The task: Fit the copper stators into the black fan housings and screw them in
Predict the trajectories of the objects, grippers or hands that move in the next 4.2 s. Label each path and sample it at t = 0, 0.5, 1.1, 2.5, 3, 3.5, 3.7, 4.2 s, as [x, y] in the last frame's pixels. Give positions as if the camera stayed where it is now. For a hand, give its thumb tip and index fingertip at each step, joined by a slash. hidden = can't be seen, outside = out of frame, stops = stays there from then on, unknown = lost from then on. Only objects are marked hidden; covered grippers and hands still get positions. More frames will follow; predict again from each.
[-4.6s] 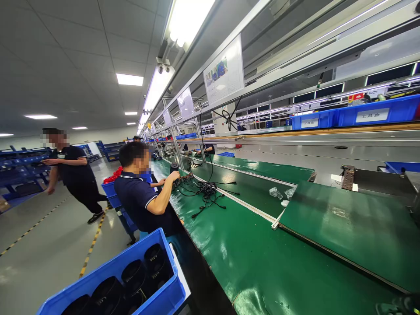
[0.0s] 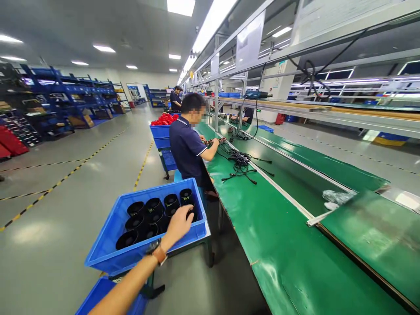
black fan housing: hidden [189, 217] [197, 205] outside stops
black fan housing: hidden hidden [181, 193] hidden [333, 259] stops
black fan housing: hidden hidden hidden hidden [174, 214] [199, 192] [253, 201] [306, 230]
black fan housing: hidden hidden hidden hidden [167, 228] [186, 209] [233, 209] [286, 217]
left hand: [191, 214]/[194, 207] [192, 215]/[192, 214] [192, 195]/[193, 197] [279, 237]/[278, 223] [174, 221]/[173, 219] [185, 195]/[190, 200] [242, 199]/[243, 207] [299, 222]/[293, 220]

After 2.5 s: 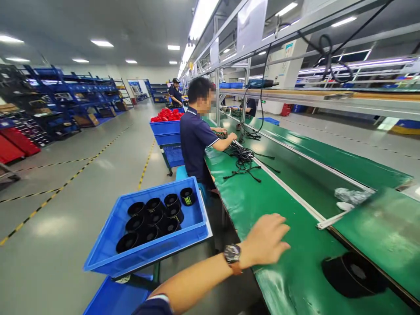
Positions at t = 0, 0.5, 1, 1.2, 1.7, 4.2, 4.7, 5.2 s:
black fan housing: hidden [174, 215] [197, 194] [254, 205] [312, 236] [319, 241] stops
black fan housing: hidden [168, 230] [185, 213] [234, 214] [292, 222] hidden [302, 214] [302, 214]
black fan housing: hidden hidden hidden hidden hidden outside outside [417, 244]
left hand: [286, 247]/[285, 230] [174, 222]/[174, 220] [184, 198]/[190, 203] [245, 203]/[246, 212] [310, 228]/[302, 226] outside outside [267, 204]/[267, 199]

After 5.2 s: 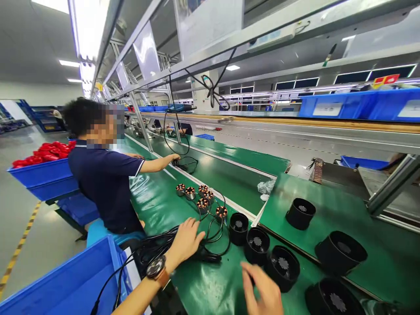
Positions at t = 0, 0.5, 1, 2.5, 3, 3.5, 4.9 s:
black fan housing: [333, 300] [333, 300] [333, 300] [333, 300] [333, 300] [333, 300] outside
copper stator with cord: [221, 214] [219, 212] [220, 207] hidden outside [335, 286] outside
left hand: [205, 233]/[205, 225] [185, 235]/[185, 227] [178, 228]/[180, 225] [162, 219]/[160, 223] outside outside/[277, 311] unknown

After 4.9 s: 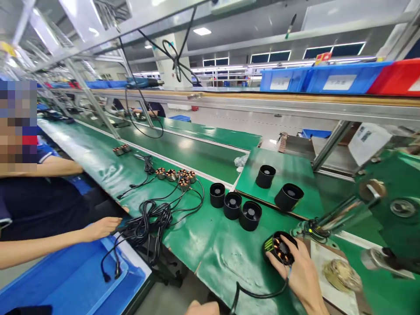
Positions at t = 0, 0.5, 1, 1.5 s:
black fan housing: [278, 250] [319, 282] outside [391, 293]
copper stator with cord: [282, 249] [331, 288] outside [403, 294]

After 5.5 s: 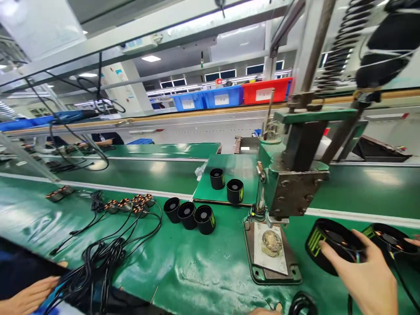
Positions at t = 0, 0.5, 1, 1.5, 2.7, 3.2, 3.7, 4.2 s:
black fan housing: [205, 219] [205, 219] [205, 219] [205, 219] [205, 219] [205, 219] [209, 225] [217, 231]
copper stator with cord: [139, 211] [139, 211] [139, 211] [146, 207] [130, 171] [204, 209] [209, 215] [221, 229]

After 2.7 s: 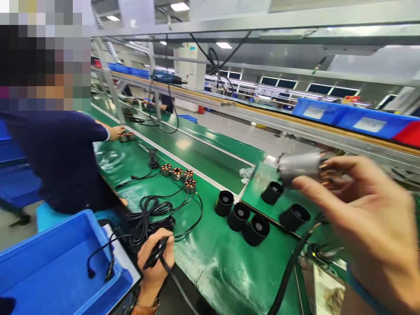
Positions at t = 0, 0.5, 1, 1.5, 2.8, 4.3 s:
black fan housing: [256, 229] [256, 229] [263, 236] [281, 251] stops
black fan housing: [239, 216] [239, 216] [239, 216] [239, 216] [239, 216] [257, 194]
copper stator with cord: [308, 171] [265, 219] [269, 228] [280, 249] stops
copper stator with cord: [190, 186] [190, 186] [190, 186] [190, 186] [246, 203] [261, 194]
left hand: [173, 231]/[174, 231] [237, 248]/[246, 236] [265, 248]/[257, 227] unknown
right hand: [288, 186]/[304, 175] [259, 223]/[267, 214] [262, 229]/[270, 225] [234, 219]/[234, 212] [241, 207]/[245, 207] [185, 252]/[199, 227]

